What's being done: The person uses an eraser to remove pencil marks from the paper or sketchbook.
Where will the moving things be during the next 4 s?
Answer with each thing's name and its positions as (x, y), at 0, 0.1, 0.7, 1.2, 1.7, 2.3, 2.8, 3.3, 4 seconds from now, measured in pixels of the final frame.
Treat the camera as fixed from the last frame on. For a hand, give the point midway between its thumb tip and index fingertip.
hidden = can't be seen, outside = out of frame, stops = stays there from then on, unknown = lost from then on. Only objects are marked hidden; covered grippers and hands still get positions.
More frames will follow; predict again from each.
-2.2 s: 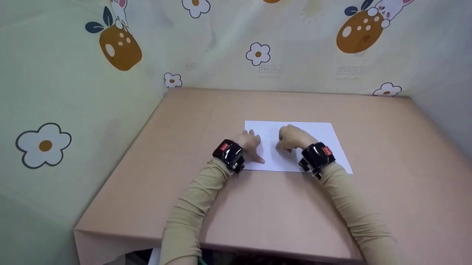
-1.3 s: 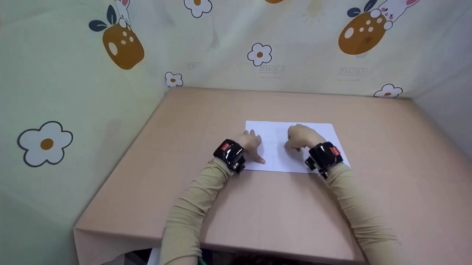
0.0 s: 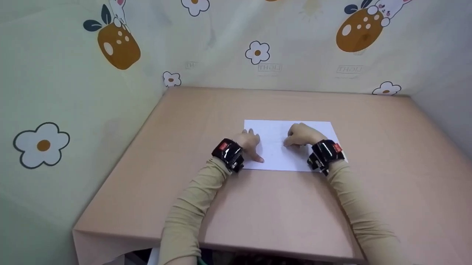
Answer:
small eraser: (286, 145) (290, 145) (295, 145) (294, 142) (307, 136) (309, 140) (283, 144) (279, 146) (273, 148)
right hand: (288, 146) (291, 146) (297, 146) (298, 144) (306, 141) (307, 142) (284, 146) unknown

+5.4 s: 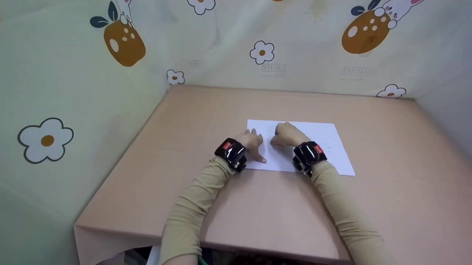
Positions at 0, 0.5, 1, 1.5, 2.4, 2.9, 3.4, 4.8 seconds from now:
small eraser: (272, 144) (267, 144) (267, 143) (269, 143) (273, 142) (262, 145) (262, 145) (272, 147)
right hand: (274, 145) (270, 146) (270, 145) (273, 145) (273, 145) (264, 146) (264, 147) (273, 149)

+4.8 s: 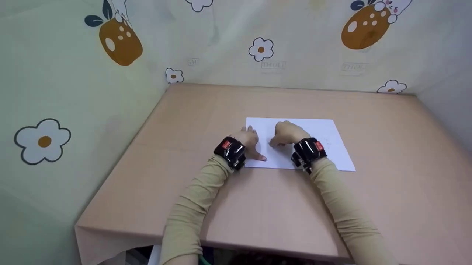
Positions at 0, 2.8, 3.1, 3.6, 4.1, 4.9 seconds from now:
small eraser: (271, 145) (284, 142) (305, 140) (285, 147) (282, 154) (304, 133)
right hand: (272, 147) (285, 143) (307, 142) (286, 148) (283, 154) (303, 136)

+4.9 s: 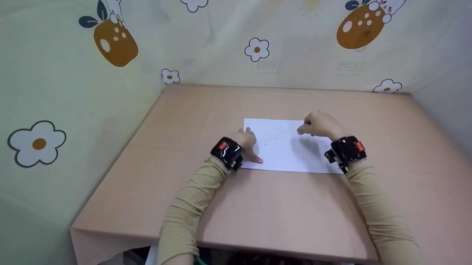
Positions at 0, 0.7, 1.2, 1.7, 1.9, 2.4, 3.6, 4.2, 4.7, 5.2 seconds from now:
small eraser: (300, 132) (306, 139) (300, 139) (293, 139) (300, 138) (289, 138) (290, 140) (302, 138) (305, 137) (308, 136)

